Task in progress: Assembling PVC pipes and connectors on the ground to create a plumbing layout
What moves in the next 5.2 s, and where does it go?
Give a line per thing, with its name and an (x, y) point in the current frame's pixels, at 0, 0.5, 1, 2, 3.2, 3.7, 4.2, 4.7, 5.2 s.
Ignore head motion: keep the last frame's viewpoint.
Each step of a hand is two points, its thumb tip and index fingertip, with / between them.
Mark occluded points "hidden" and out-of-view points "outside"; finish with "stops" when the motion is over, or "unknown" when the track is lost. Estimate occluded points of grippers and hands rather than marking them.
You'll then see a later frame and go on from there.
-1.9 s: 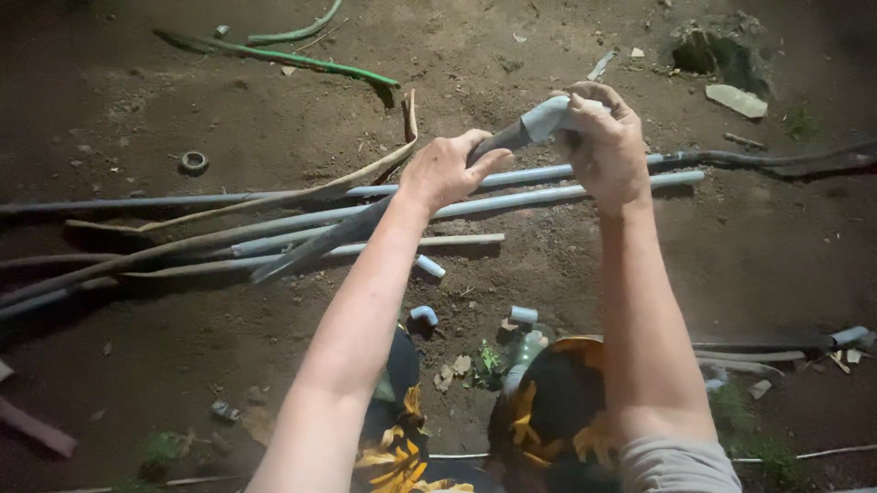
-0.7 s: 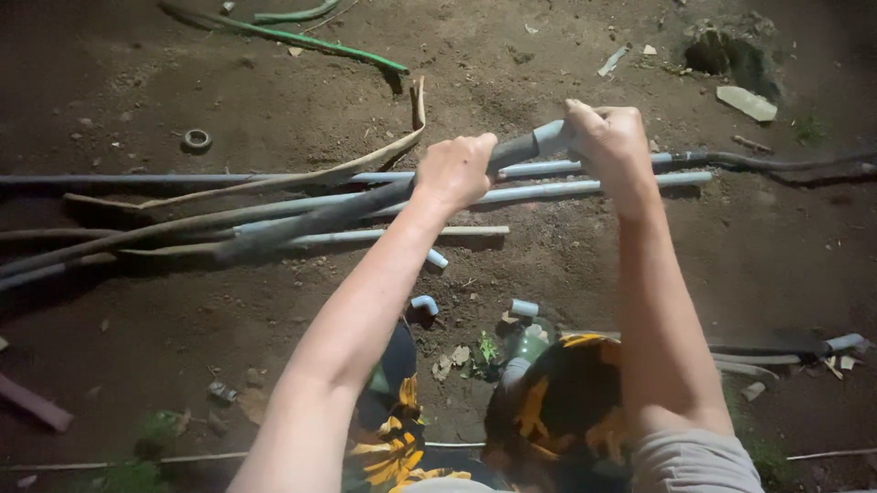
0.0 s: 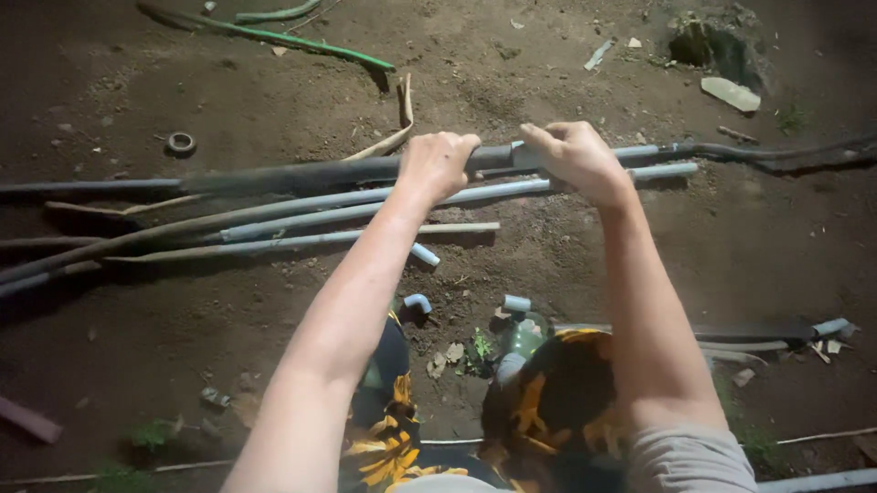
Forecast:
dark gray pipe: (356, 170) (373, 167) (396, 178) (391, 206) (407, 227) (482, 188) (508, 155) (479, 175) (492, 180)
light blue-gray PVC elbow connector: (537, 153) (547, 144) (576, 104) (564, 120) (549, 133) (428, 36) (402, 44) (385, 83) (401, 79)
left hand: (459, 167)/(469, 154) (462, 155)/(476, 137) (500, 143)/(478, 120) (510, 175)/(501, 155) (549, 155)/(538, 98) (443, 58)/(444, 59) (429, 65)/(403, 27) (402, 53)/(395, 64) (431, 56)/(418, 68)
right hand: (522, 133)/(532, 160) (538, 109)/(542, 139) (573, 120)/(580, 98) (576, 81)/(571, 97) (561, 82)/(554, 105) (464, 186)/(461, 87) (485, 163)/(484, 94) (455, 185)/(480, 158) (496, 189)/(498, 170)

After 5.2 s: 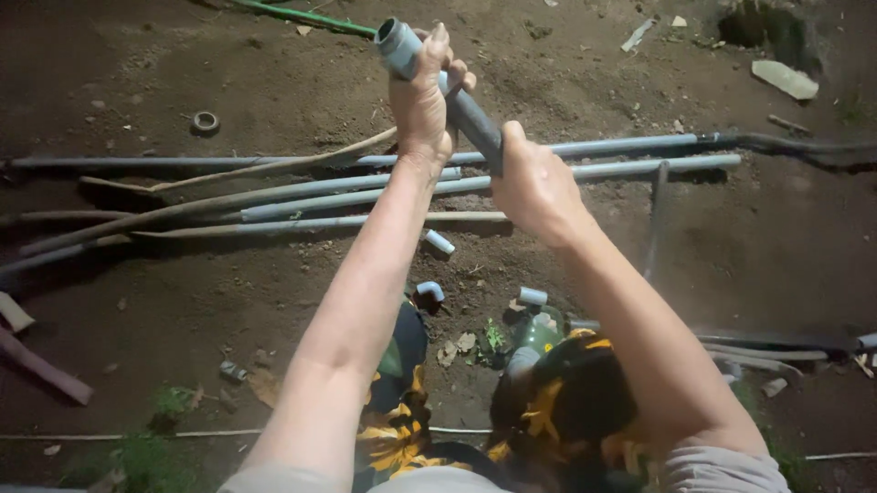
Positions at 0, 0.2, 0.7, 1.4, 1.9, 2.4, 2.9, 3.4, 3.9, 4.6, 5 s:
dark gray pipe: (504, 167) (507, 168) (505, 172) (504, 172) (494, 184) (495, 187) (504, 189) (504, 188) (501, 190) (496, 183) (500, 177)
light blue-gray PVC elbow connector: (410, 56) (416, 53) (368, 56) (370, 39) (346, 54) (353, 46) (361, 54) (358, 69) (356, 59) (366, 57) (374, 58)
left hand: (442, 30)/(429, 44) (449, 32)/(436, 36) (392, 28)/(393, 42) (404, 26)/(406, 32) (373, 18)/(367, 36) (369, 24)/(374, 30) (374, 21)/(375, 40) (374, 31)/(390, 58) (371, 26)/(374, 41) (385, 30)/(393, 46) (389, 28)/(398, 41)
right hand: (508, 177)/(512, 156) (509, 178)/(505, 157) (511, 175)/(515, 165) (495, 192)/(510, 172) (500, 202)/(507, 182) (480, 207)/(497, 189) (500, 208)/(512, 187) (512, 207)/(516, 186) (468, 213)/(493, 196) (470, 204)/(486, 178) (478, 199)/(501, 186)

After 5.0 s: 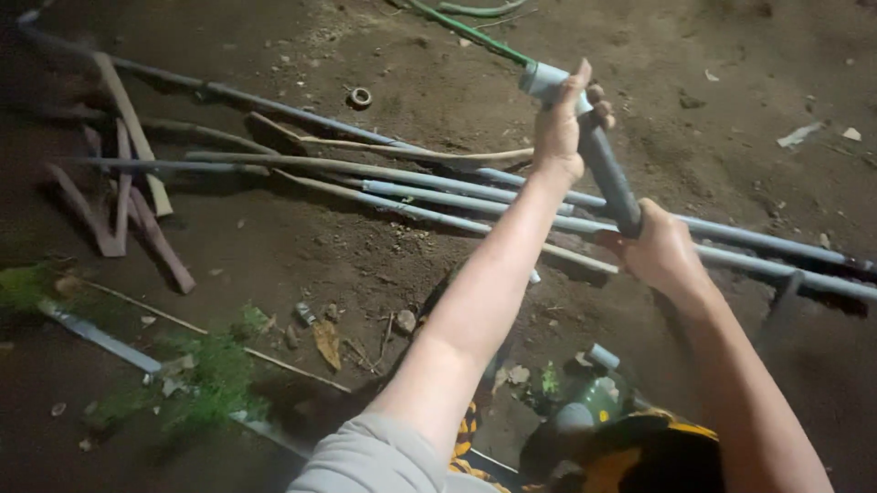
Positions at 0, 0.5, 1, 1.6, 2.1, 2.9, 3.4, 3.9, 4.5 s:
dark gray pipe: (632, 226) (632, 212) (623, 205) (614, 220) (618, 222) (629, 225) (620, 223) (622, 228) (630, 234)
light blue-gray PVC elbow connector: (556, 86) (557, 83) (555, 74) (540, 80) (540, 84) (563, 89) (548, 94) (554, 95) (559, 98)
left hand: (584, 64)/(584, 77) (596, 70)/(588, 89) (590, 62)/(597, 68) (579, 62)/(568, 73) (581, 79)/(574, 88) (604, 87)/(599, 93) (538, 62)/(535, 71) (533, 60)/(529, 74) (567, 74)/(565, 77)
right hand: (601, 239)/(628, 234) (603, 230)/(622, 228) (599, 225)/(616, 226) (588, 235)/(606, 231) (607, 239)/(609, 228) (596, 240)/(619, 236) (599, 242)/(606, 223) (592, 251)/(611, 244) (593, 247)/(609, 240)

